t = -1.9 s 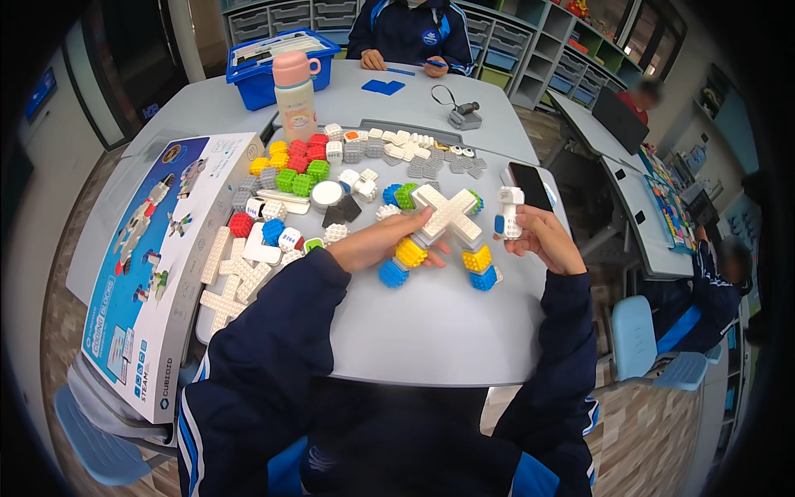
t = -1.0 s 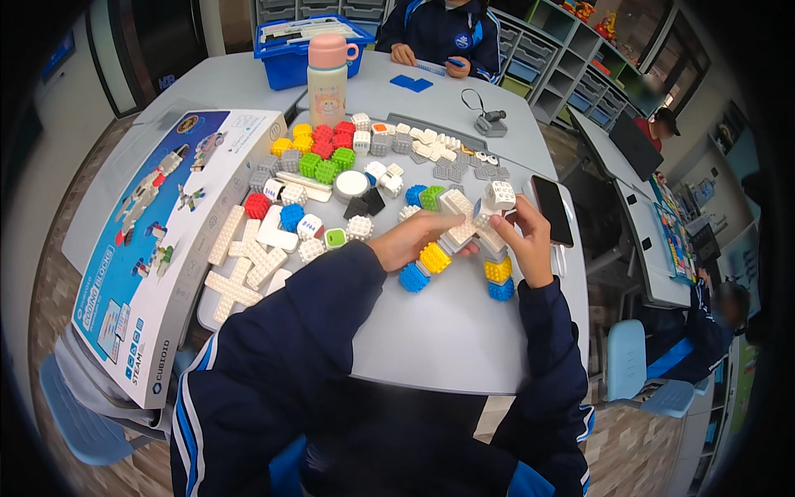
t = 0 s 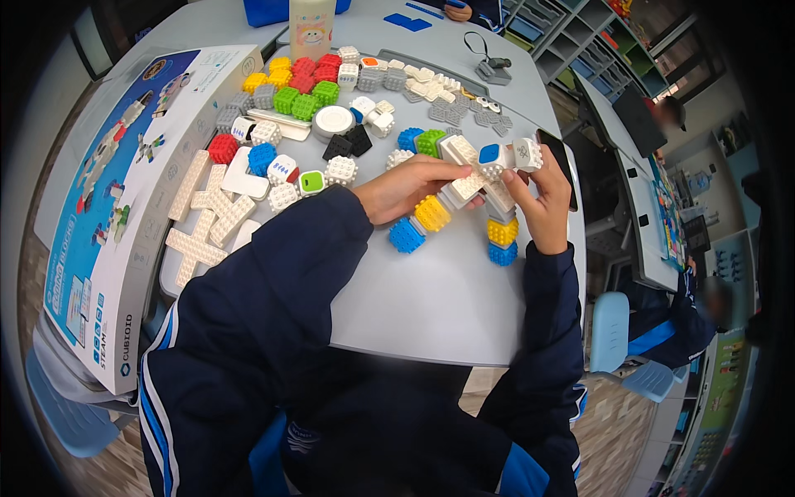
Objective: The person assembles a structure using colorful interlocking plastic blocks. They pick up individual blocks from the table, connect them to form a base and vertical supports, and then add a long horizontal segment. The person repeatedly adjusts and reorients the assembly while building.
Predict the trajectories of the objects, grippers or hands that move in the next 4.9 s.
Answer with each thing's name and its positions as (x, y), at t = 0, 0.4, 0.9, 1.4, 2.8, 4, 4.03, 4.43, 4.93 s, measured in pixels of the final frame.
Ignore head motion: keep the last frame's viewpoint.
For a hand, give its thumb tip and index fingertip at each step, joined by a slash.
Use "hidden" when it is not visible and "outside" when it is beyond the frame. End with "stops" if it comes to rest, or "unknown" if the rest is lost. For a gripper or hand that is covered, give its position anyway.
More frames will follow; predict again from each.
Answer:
white jointed block with blue face: (509, 157) (508, 152) (501, 148) (505, 154) (507, 160) (527, 164) (528, 164) (531, 164) (524, 162)
left hand: (470, 162)/(485, 182) (474, 163)/(489, 178) (470, 162)/(485, 176) (473, 168)/(489, 182) (476, 175)/(489, 189) (484, 176)/(483, 214) (484, 177)/(484, 214) (485, 176)/(482, 213) (483, 176)/(490, 207)
right hand: (503, 173)/(508, 158) (507, 170)/(512, 152) (501, 165)/(503, 156) (501, 173)/(506, 160) (507, 183)/(509, 165) (521, 187)/(523, 149) (521, 187)/(524, 147) (521, 186)/(529, 148) (511, 185)/(522, 147)

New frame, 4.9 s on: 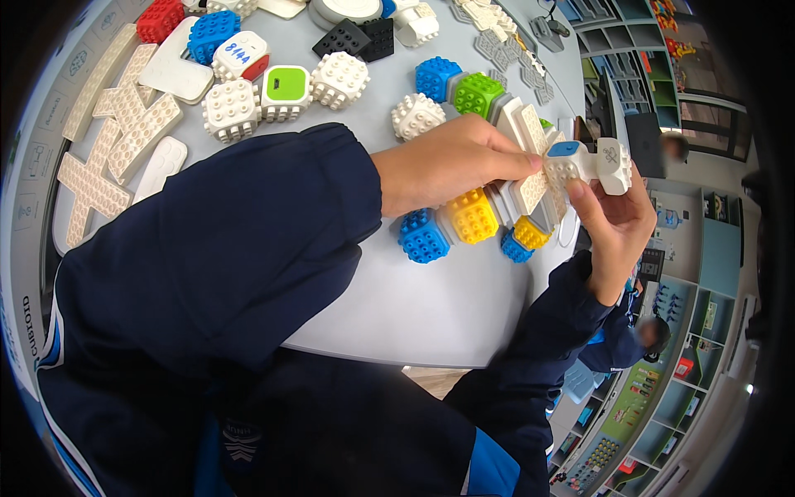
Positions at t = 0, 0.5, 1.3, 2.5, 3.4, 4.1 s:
cross-shaped block assembly with colored legs: (529, 171) (526, 167) (513, 150) (510, 159) (506, 150) (504, 142)
white jointed block with blue face: (589, 165) (576, 158) (525, 127) (531, 137) (517, 120) (522, 120)
left hand: (546, 162)/(531, 199) (532, 158)/(524, 182) (516, 133)/(517, 152) (511, 150)/(510, 170) (510, 128)/(508, 140) (496, 135)/(502, 158)
right hand: (564, 184)/(590, 145) (557, 178)/(578, 144) (539, 181)/(576, 161) (533, 172)/(564, 134) (515, 248)/(523, 223) unknown

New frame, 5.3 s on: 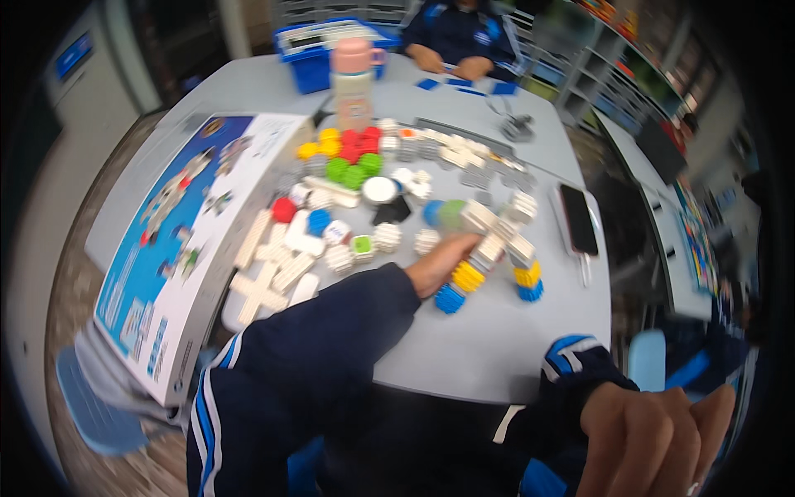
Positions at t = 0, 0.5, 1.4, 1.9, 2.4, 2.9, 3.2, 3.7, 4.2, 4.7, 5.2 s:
small white square connector: hidden hidden hidden (611, 239) hidden hidden hidden hidden (544, 252) stops
black studded block: (400, 207) (400, 207) (400, 207) (400, 207) (400, 207) (400, 207) (400, 207) (407, 204) (404, 201) (549, 190) (529, 193)
left hand: (484, 236)/(501, 249) (492, 231)/(509, 247) (495, 229)/(511, 245) (497, 229)/(512, 245) (484, 240)/(486, 257) (459, 233)/(446, 232) (399, 206)/(384, 196) (398, 216)/(393, 201) (404, 208)/(402, 189) (536, 198)/(543, 173) (510, 226)/(511, 187)

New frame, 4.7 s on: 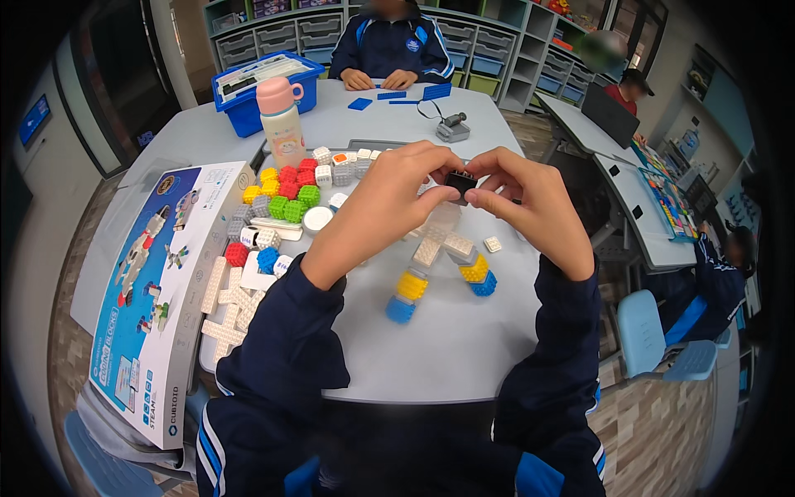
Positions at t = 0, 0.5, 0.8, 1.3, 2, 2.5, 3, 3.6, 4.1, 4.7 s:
small white square connector: (493, 245) (493, 245) (493, 245) (493, 245) hidden hidden (456, 191) (447, 196) stops
black studded block: (461, 185) (452, 192) (464, 183) (500, 205) (492, 216) (488, 222) (488, 194) (492, 199) stops
left hand: (456, 196)/(460, 169) (440, 228)/(438, 190) (450, 229)/(444, 195) (449, 225)/(450, 196) (449, 231)/(445, 202) (447, 227)/(443, 199) (447, 226)/(444, 200) (446, 227)/(442, 204) (448, 226)/(442, 205) (448, 226)/(448, 204)
right hand: (473, 194)/(473, 173) (461, 190)/(463, 180) (467, 184)/(473, 175) (506, 202)/(488, 195) (493, 249)/(502, 231) (488, 239)/(489, 221) (464, 200)/(467, 182) (466, 217)/(464, 193) unknown

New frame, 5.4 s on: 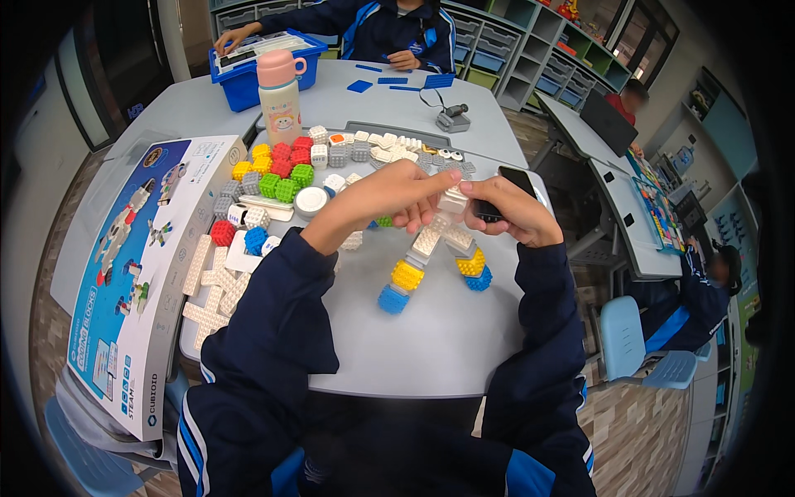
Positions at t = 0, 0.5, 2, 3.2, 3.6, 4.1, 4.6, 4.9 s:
black studded block: (488, 210) (491, 209) (463, 176) (460, 178) (458, 186) (456, 184) (467, 159) (476, 140)
left hand: (463, 172)/(430, 216) (460, 174)/(433, 210) (459, 214)/(443, 196) (418, 201)/(447, 146) (434, 208)/(453, 172) (437, 207)/(453, 173) (423, 180)/(439, 139) (371, 137)/(363, 103)
right hand: (461, 182)/(461, 221) (462, 183)/(461, 218) (454, 178)/(461, 156) (466, 221)/(464, 144) (466, 216)/(467, 175) (467, 213)/(464, 179) (475, 195)/(475, 156) (481, 169)/(479, 127)

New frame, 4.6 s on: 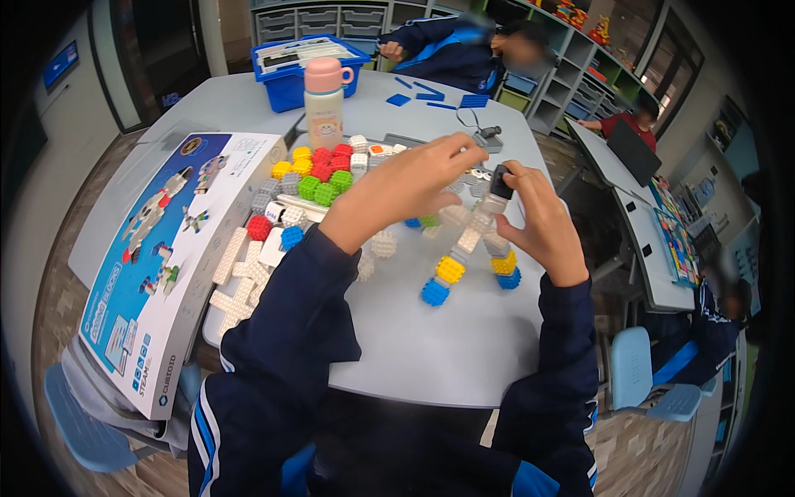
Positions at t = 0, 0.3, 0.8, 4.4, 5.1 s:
black studded block: (502, 181) (509, 161) stops
white cube block with blue handwriting: (275, 211) (275, 211) (275, 211) hidden (492, 189)
left hand: (460, 197)/(478, 160) (417, 152)/(412, 119) (415, 247)/(406, 222) (386, 197)/(374, 161) (456, 227)/(445, 195)
right hand: (506, 216)/(509, 178) (513, 192)/(515, 151) (441, 208)/(427, 180) (613, 271)/(576, 213) (502, 180)/(485, 179)

